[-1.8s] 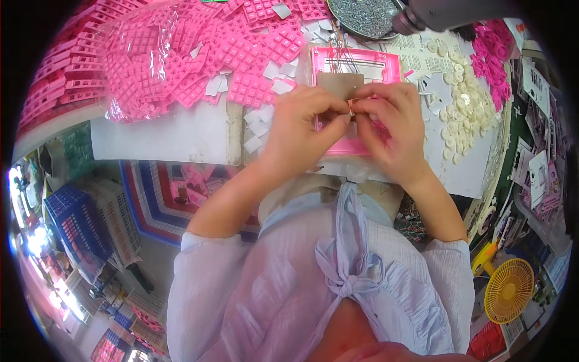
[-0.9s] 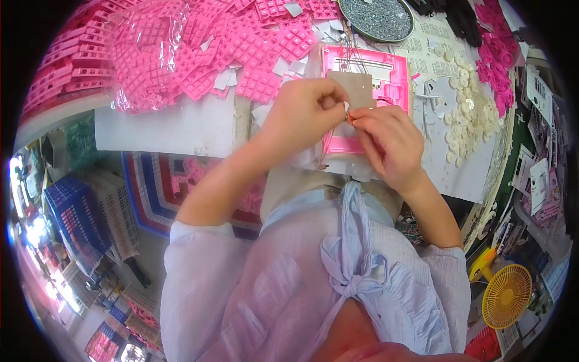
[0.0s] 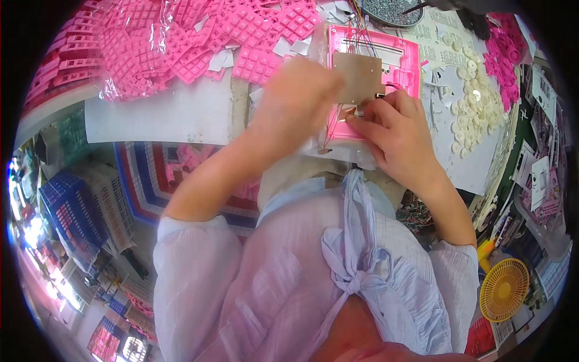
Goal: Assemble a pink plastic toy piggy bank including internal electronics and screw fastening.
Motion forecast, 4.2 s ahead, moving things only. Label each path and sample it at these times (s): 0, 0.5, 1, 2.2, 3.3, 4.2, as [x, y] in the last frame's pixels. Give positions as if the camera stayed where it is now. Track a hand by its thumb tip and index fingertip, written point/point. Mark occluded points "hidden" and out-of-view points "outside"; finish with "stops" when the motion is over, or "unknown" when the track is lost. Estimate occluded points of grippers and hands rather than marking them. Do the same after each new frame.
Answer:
left hand: [332, 93]/[336, 81] [303, 126]/[298, 131] [344, 87]/[349, 88] [370, 145]/[377, 138] [360, 152]/[394, 141] [359, 34]/[356, 24]
right hand: [366, 132]/[354, 119] [356, 137]/[351, 109] [367, 143]/[353, 115] [401, 148]/[405, 140] [412, 158]/[402, 140] [367, 76]/[364, 61]

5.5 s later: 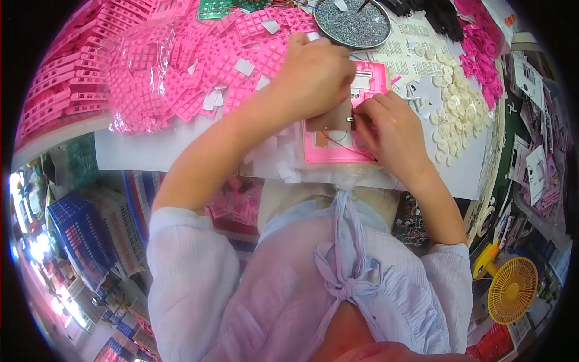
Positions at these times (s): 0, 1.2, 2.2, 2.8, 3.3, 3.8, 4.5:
thin wires with metal contacts: hidden [354, 92] [356, 87] [357, 93] [337, 74] [316, 57] [339, 75]
left hand: [344, 86]/[344, 80] [347, 88]/[346, 77] [350, 82]/[343, 75] [351, 82]/[345, 75] [345, 80]/[339, 77] [319, 36]/[310, 33] [332, 81]/[328, 73]
right hand: [362, 119]/[362, 112] [367, 99]/[365, 90] [361, 93]/[363, 85] [379, 106]/[358, 98] [370, 107]/[355, 90] [375, 115]/[360, 102] [350, 76]/[348, 68]

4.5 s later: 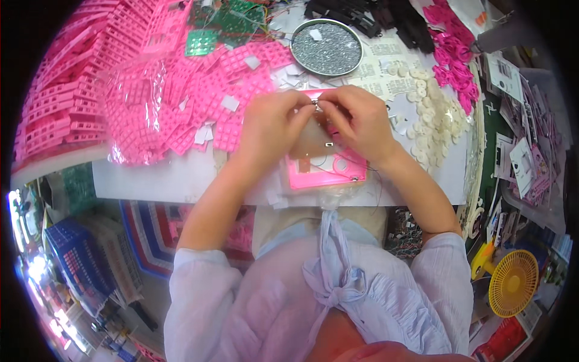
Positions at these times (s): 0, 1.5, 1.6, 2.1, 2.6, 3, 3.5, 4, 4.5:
black plastic feeder mechanism: hidden hidden hidden [367, 89] [326, 132] [331, 133] [322, 135] stops
thin wires with metal contacts: [317, 105] [312, 116] [314, 114] [302, 105] [324, 117] stops
left hand: [310, 110]/[307, 103] [301, 126]/[302, 120] [301, 123]/[302, 118] [295, 111]/[294, 105] [310, 119]/[309, 114] [308, 134]/[309, 126] [314, 124]/[310, 120] stops
right hand: [327, 105]/[325, 97] [390, 38]/[392, 22] [386, 30]/[390, 13] [387, 103]/[389, 76] [350, 147]/[333, 112] [352, 149]/[325, 120] [351, 143]/[327, 121] [346, 149]/[330, 126] [348, 146]/[329, 117]

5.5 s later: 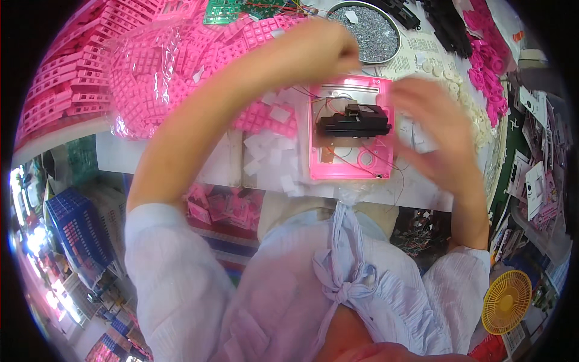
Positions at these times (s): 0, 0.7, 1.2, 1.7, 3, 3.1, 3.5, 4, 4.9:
black plastic feeder mechanism: [354, 122] [354, 122] [358, 119] [350, 125] [353, 127] [354, 126] [355, 89] [353, 90] [360, 89]
gray electric screwdriver: hidden [494, 37] [509, 180] [494, 151] [499, 99] [534, 74] hidden hidden [485, 25]
left hand: [351, 62]/[343, 61] [382, 39]/[366, 35] [363, 142]/[360, 136] [341, 144]/[338, 117] [344, 142]/[346, 116] [343, 143]/[345, 113] [336, 133]/[319, 85] [345, 130]/[338, 86] [364, 33]/[356, 33]
right hand: [420, 125]/[424, 91] [481, 38]/outside [474, 201]/[499, 152] [416, 145]/[439, 105] [385, 150]/[380, 40] [381, 150]/[372, 76] [372, 79]/[377, 88] [376, 102]/[376, 82] [473, 37]/outside

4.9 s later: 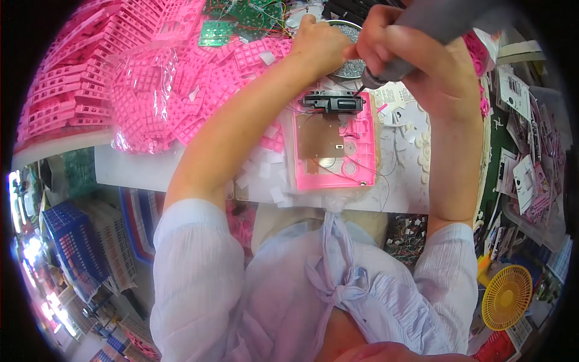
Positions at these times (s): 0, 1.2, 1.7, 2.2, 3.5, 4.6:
pink toy panel with circuit board: [334, 141] [334, 141] [300, 146] hidden hidden hidden
black plastic feeder mechanism: [333, 102] [333, 102] [288, 115] hidden hidden hidden
gray electric screwdriver: [434, 29] [434, 61] [425, 9] stops
magenta plastic knob: hidden hidden hidden [404, 107] [362, 147] [362, 147]
left hand: [345, 52]/[338, 53] [344, 115]/[343, 103] [262, 137]/[267, 109] [255, 208]/[260, 177] unknown
right hand: [419, 42]/outside [374, 61]/[378, 61] [435, 44]/[429, 40] [418, 107]/[414, 99] [400, 154]/[399, 143] [406, 125]/[413, 98]

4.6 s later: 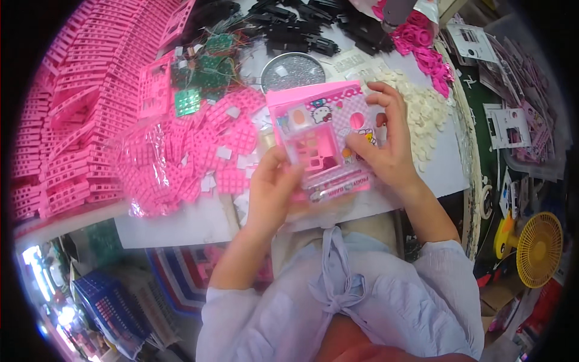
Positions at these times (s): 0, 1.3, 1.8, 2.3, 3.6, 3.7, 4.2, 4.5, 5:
pink toy panel with cartoon sticker: [327, 140] [295, 150] [299, 152] [290, 155] [315, 178] [314, 163] [305, 163] stops
small white plastic disc: hidden hidden hidden hidden hidden hidden hidden [370, 78] [325, 149]
left hand: [299, 167]/[299, 152] [306, 182]/[251, 136] [311, 184]/[258, 143] [241, 144]/[230, 130] [277, 206]/[287, 186] [280, 205]/[287, 181] [313, 196]/[314, 169] [315, 197]/[319, 171] [321, 152]/[318, 158]
right hand: [358, 130]/[359, 101] [323, 168]/[311, 136] [317, 186]/[302, 141] [325, 185]/[312, 139] [351, 170]/[332, 140] [346, 168]/[327, 131] [338, 167]/[322, 135] [368, 80]/[368, 71] [327, 154]/[322, 138]

